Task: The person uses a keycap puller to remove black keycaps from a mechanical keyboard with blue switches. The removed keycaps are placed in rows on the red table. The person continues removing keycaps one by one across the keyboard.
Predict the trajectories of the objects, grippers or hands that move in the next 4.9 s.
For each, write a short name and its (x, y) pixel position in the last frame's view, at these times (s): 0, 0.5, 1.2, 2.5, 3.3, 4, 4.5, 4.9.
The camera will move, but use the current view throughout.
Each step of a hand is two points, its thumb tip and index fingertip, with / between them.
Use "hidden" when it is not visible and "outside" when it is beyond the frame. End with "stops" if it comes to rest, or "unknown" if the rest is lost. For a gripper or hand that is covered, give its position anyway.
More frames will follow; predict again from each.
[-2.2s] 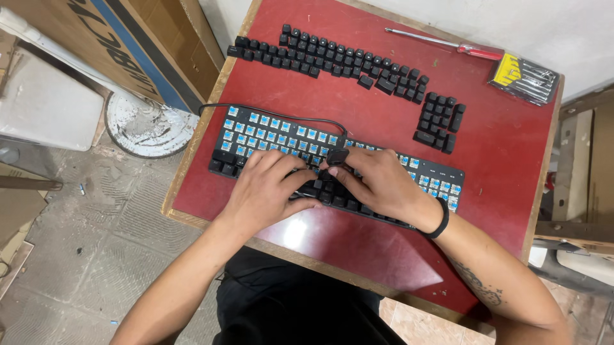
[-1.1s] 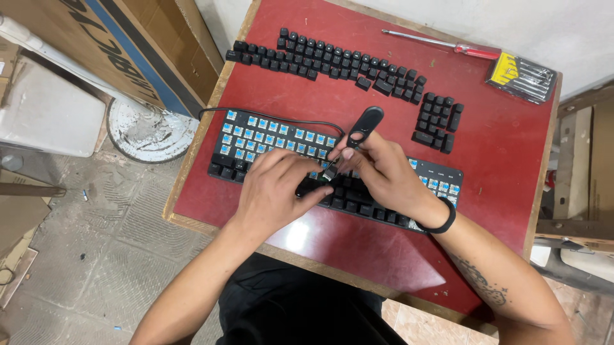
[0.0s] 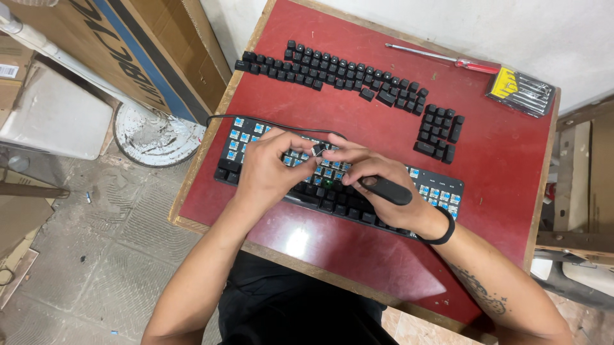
black keycap puller: (380, 187) (385, 145) (374, 149) (403, 133) (399, 135) (399, 136) (397, 137) (384, 142)
black keycap: (323, 148) (341, 163) (336, 171) (357, 151) (354, 153) (353, 152) (352, 152) (347, 157)
blue keyboard switch: (316, 150) (335, 169) (329, 177) (327, 187) (326, 187) hidden hidden (328, 184)
left hand: (317, 157)/(311, 148) (335, 163)/(336, 160) (327, 170)/(326, 168) (323, 191)/(328, 184) (323, 185)/(325, 182) (325, 181)/(322, 173) (324, 183)/(321, 155) (329, 166)/(342, 143)
right hand: (351, 177)/(340, 182) (343, 170)/(375, 172) (334, 177)/(369, 177) (353, 158)/(392, 164) (350, 160)/(389, 166) (350, 159)/(390, 167) (350, 160)/(388, 167) (344, 166)/(382, 166)

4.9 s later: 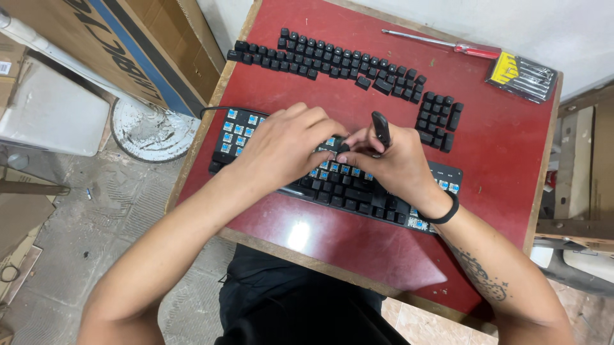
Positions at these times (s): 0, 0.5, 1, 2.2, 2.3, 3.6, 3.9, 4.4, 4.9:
black keycap puller: (381, 130) (383, 126) (390, 123) (382, 115) (374, 124) (353, 156) (364, 136) (378, 161) (376, 177)
black mechanical keyboard: (335, 171) (335, 171) (335, 171) (335, 171) (335, 171) (321, 174) stops
black keycap: (342, 147) (339, 143) (320, 91) (321, 77) stops
black keycap: hidden hidden hidden hidden hidden (326, 177) (329, 174) (325, 161) (322, 145)
blue keyboard switch: hidden hidden hidden hidden hidden hidden (324, 179) (319, 162) (315, 147)
left hand: (325, 156)/(337, 133) (327, 145)/(333, 135) (311, 92)/(313, 92) (321, 87)/(314, 89) (321, 118)/(318, 116) (311, 213)/(309, 183) (325, 191)/(319, 167) (319, 168)/(316, 157) (312, 153)/(308, 144)
right hand: (340, 156)/(378, 155) (343, 151)/(379, 153) (348, 146)/(384, 149) (364, 129)/(351, 124) (354, 144)/(353, 129) (339, 165)/(329, 165) (348, 154)/(337, 152) (339, 164)/(340, 159) (341, 165)/(338, 161)

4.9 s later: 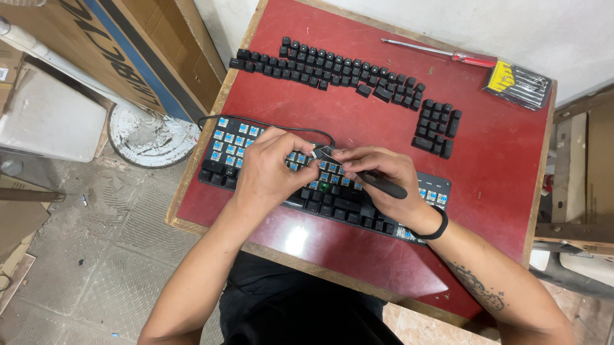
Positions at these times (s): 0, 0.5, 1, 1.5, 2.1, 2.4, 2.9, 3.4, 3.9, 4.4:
black keycap puller: (378, 183) (398, 129) (384, 143) (406, 137) (401, 138) (400, 140) (400, 141) (397, 143) (400, 139) (392, 139)
black keycap: (324, 151) (324, 150) (343, 163) (356, 152) (354, 152) stops
blue keyboard switch: (317, 153) (316, 152) (336, 169) (324, 166) (318, 186) hidden hidden hidden hidden hidden
left hand: (314, 159)/(310, 151) (315, 156)/(316, 148) (335, 161)/(335, 160) (321, 168)/(324, 160) (315, 191)/(319, 186) (321, 190)/(324, 186) (324, 187)/(320, 187) (324, 187)/(317, 152) (325, 185)/(318, 170) (321, 182)/(326, 157)
right hand: (343, 171)/(341, 167) (380, 139)/(363, 150) (337, 171)/(375, 175) (349, 157)/(392, 167) (348, 158)/(390, 168) (347, 158)/(389, 167) (347, 159)/(390, 169) (345, 161)/(388, 170) (348, 157)/(390, 167) (346, 156)/(383, 168)

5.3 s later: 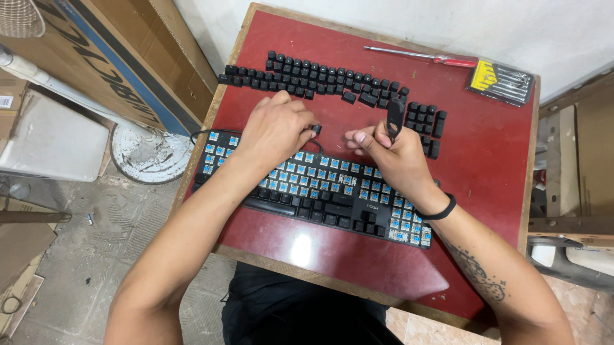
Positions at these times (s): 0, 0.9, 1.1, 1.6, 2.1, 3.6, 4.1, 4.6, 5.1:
black keycap puller: (394, 118) (370, 117) (369, 114) (353, 153) (332, 190) (373, 182) (376, 182) (383, 171) (367, 158)
black keycap: (316, 129) (321, 97) stops
black keycap: hidden hidden hidden hidden hidden (326, 188) (325, 190) (325, 175) (335, 177)
left hand: (311, 133)/(312, 126) (314, 100)/(312, 100) (311, 92)/(311, 101) (311, 150)/(307, 147) (320, 225)/(317, 205) (323, 197)/(322, 184) (319, 199)/(319, 189) (321, 187)/(319, 174) (329, 177)/(323, 174)
right hand: (357, 132)/(381, 152) (369, 127)/(368, 147) (372, 130)/(359, 148) (337, 169)/(327, 165) (323, 197)/(320, 192) (340, 188)/(337, 182) (338, 191)/(339, 185) (358, 173)/(352, 172) (338, 186)/(366, 191)

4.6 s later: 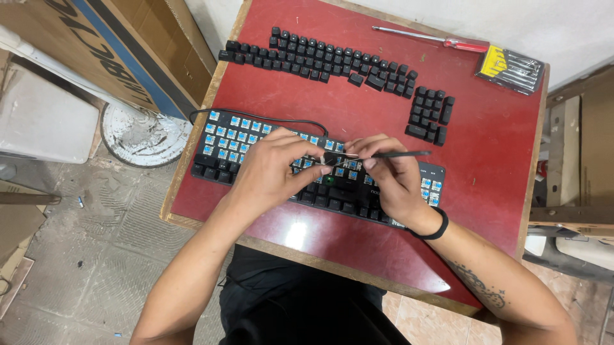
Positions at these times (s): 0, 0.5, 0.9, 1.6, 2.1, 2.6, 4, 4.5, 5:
black keycap puller: (390, 155) (374, 141) (386, 135) (399, 128) (398, 128) (401, 125) (395, 128) stops
black keycap: (330, 158) (340, 160) (349, 159) (357, 150) (356, 148) stops
blue keyboard switch: (321, 160) (333, 165) (332, 171) (332, 181) (330, 182) hidden hidden hidden hidden
left hand: (325, 170)/(323, 157) (334, 160)/(328, 157) (338, 156)/(330, 160) (325, 184)/(333, 175) (322, 183)/(323, 181) (325, 187)/(324, 182) (321, 173)/(319, 177) (324, 175)/(323, 178) (328, 180)/(323, 174)
right hand: (364, 157)/(358, 155) (342, 170)/(371, 175) (343, 168)/(381, 169) (352, 159)/(392, 162) (353, 157)/(393, 161) (354, 154)/(394, 160) (351, 155)/(390, 161) stops

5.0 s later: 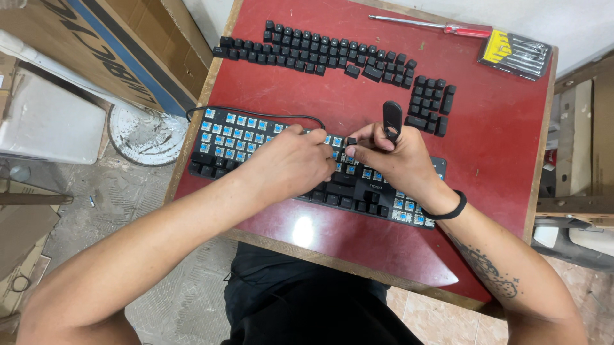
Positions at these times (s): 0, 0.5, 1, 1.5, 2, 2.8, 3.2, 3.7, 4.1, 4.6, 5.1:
black keycap puller: (391, 122) (393, 121) (392, 123) (390, 124) (392, 126) (403, 120) (405, 119) (404, 121) (404, 119) (387, 134) (393, 128)
left hand: (328, 175)/(322, 169) (324, 175)/(323, 173) (319, 170)/(318, 175) (320, 170)/(316, 170) (334, 162)/(330, 167) (326, 174)/(320, 170) (321, 166)/(317, 173) (327, 167)/(321, 180) (326, 176)/(320, 153) (346, 146)/(352, 142) (342, 137)/(341, 133)

